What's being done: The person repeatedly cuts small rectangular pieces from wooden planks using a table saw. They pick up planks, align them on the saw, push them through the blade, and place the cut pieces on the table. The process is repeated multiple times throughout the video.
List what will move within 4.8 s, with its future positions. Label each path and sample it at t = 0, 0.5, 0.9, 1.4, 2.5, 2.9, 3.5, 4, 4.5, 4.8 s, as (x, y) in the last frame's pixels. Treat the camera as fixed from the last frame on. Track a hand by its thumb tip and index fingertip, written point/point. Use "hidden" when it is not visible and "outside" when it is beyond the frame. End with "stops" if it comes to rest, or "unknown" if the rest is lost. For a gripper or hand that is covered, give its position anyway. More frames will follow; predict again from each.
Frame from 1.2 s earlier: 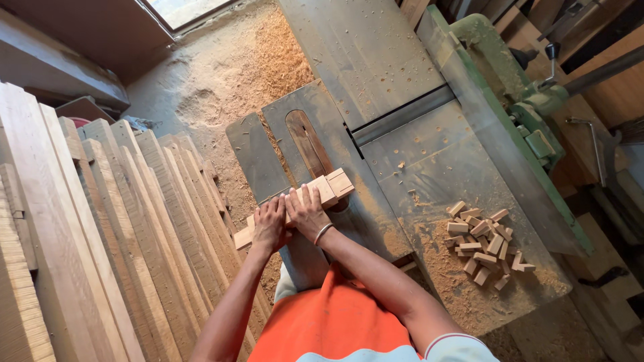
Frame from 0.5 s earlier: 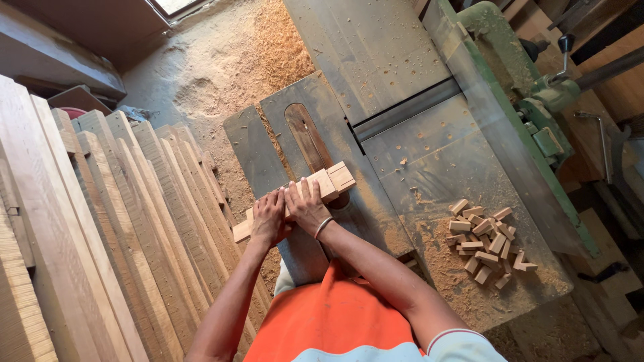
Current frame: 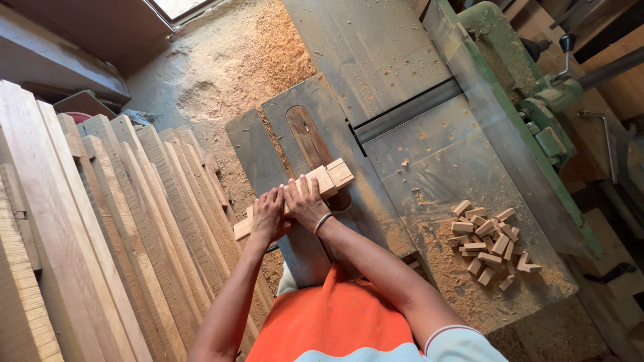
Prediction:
wooden plank with tenon ends: (296, 198) (292, 193) (310, 221) (311, 282) (318, 263) (287, 275) (296, 281) (319, 239) (299, 213) (298, 208)
small wooden offcut block: hidden hidden hidden hidden (356, 217) (354, 216) (448, 229) stops
left hand: (290, 222)/(281, 181) (288, 216)/(280, 176) (300, 250)/(301, 227) (300, 281)/(310, 274) (317, 280)/(322, 246) (283, 282)/(291, 272) (286, 277)/(307, 272) (310, 279)/(298, 229) (295, 245)/(284, 200) (293, 239)/(282, 195)
right hand: (288, 199)/(282, 181) (285, 193)/(279, 175) (305, 228)/(297, 210) (377, 237)/(373, 252) (414, 248)/(394, 254) (346, 234)/(350, 214) (329, 268)/(318, 254) (311, 241)/(303, 226) (297, 214)/(288, 200) (295, 208)/(285, 194)

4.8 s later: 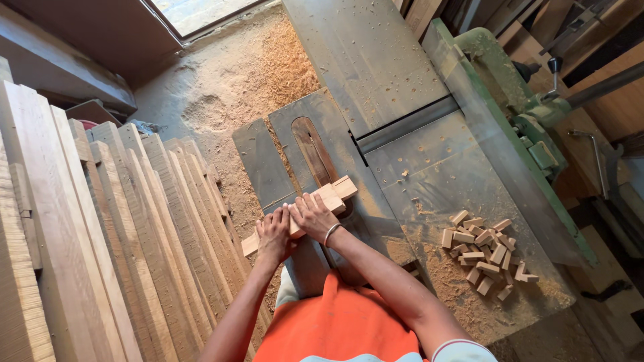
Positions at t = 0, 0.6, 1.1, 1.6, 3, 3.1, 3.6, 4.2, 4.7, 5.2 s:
wooden plank with tenon ends: (301, 215) (299, 211) (297, 207) (324, 251) (296, 278) (297, 274) (316, 271) outside outside outside
small wooden offcut block: hidden hidden hidden hidden hidden (415, 236) (465, 252) hidden hidden hidden
left hand: (295, 247)/(285, 202) (293, 243)/(284, 197) (292, 237)/(281, 192) (316, 281)/(309, 244) (288, 285)/(294, 278) (290, 282)/(294, 277) (306, 279)/(322, 272) outside outside outside
right hand: (298, 215)/(288, 201) (296, 211)/(286, 197) (293, 206)/(284, 192) (323, 256)/(318, 239) (379, 242)/(380, 236) (405, 245)/(406, 245) (455, 254)/(461, 255) (228, 331)/(228, 334) outside outside

